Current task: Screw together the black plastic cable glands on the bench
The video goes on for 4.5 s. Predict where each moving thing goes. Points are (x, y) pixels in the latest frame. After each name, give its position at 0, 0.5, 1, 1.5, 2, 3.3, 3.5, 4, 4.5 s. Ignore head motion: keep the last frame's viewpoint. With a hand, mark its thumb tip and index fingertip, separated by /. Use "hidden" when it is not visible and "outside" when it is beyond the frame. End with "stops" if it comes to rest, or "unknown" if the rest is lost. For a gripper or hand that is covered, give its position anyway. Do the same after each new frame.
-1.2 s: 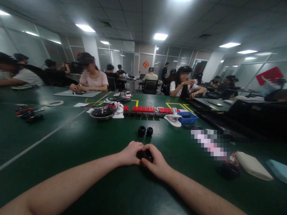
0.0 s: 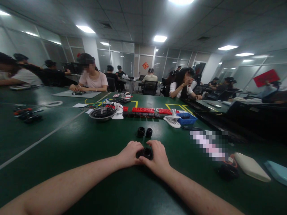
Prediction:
right hand: (186, 156)/(192, 143) (189, 156)/(188, 146) (190, 169)/(183, 157) (189, 155)/(194, 147) (191, 156)/(186, 150) (193, 152)/(195, 148) (189, 154)/(192, 144) (184, 162)/(182, 150) (188, 167)/(182, 157)

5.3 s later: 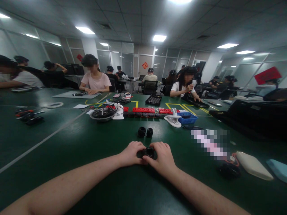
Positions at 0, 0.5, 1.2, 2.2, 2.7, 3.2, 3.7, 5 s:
right hand: (190, 156)/(195, 148) (191, 159)/(187, 149) (190, 163)/(183, 154) (191, 155)/(190, 148) (189, 167)/(182, 154) (193, 166)/(189, 158) (188, 156)/(196, 146) (190, 160)/(185, 144)

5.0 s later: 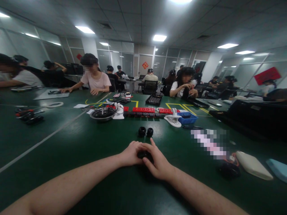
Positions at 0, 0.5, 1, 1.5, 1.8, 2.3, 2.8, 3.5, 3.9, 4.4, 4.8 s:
right hand: (191, 159)/(186, 144) (190, 155)/(196, 147) (191, 156)/(189, 150) (188, 168)/(183, 163) (195, 160)/(192, 160) (191, 155)/(196, 151) (190, 160)/(185, 153) (196, 161)/(194, 165) (190, 155)/(197, 150) (196, 157)/(187, 149) (201, 160)/(188, 158)

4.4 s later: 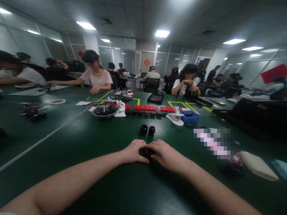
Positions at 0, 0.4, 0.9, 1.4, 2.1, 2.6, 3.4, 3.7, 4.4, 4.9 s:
right hand: (198, 155)/(189, 147) (203, 158)/(190, 156) (195, 145)/(199, 142) (191, 154)/(197, 149) (200, 161)/(186, 158) (194, 147)/(200, 139) (201, 155)/(188, 148) (202, 155)/(189, 148) (192, 155)/(195, 148) (201, 161)/(186, 152)

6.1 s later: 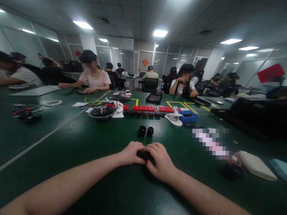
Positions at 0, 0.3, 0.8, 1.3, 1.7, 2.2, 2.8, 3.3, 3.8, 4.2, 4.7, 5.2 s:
right hand: (194, 160)/(188, 151) (195, 167)/(189, 166) (195, 160)/(192, 154) (191, 157)/(196, 152) (193, 160)/(190, 151) (189, 162)/(185, 153) (192, 158)/(188, 157) (190, 159)/(193, 145) (190, 158)/(191, 151) (195, 164)/(187, 157) (191, 171)/(190, 170) (188, 158)/(193, 144)

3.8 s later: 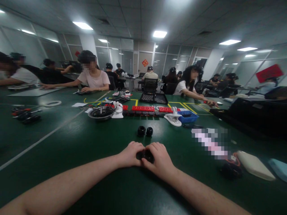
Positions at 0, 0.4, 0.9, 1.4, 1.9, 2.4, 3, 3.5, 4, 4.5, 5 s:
right hand: (189, 158)/(190, 151) (194, 165)/(186, 157) (190, 171)/(189, 171) (187, 158)/(192, 145) (190, 159)/(187, 149) (192, 165)/(183, 154) (191, 157)/(193, 146) (191, 155)/(189, 149) (192, 163)/(185, 159) (192, 169)/(187, 168) (186, 154)/(194, 147)

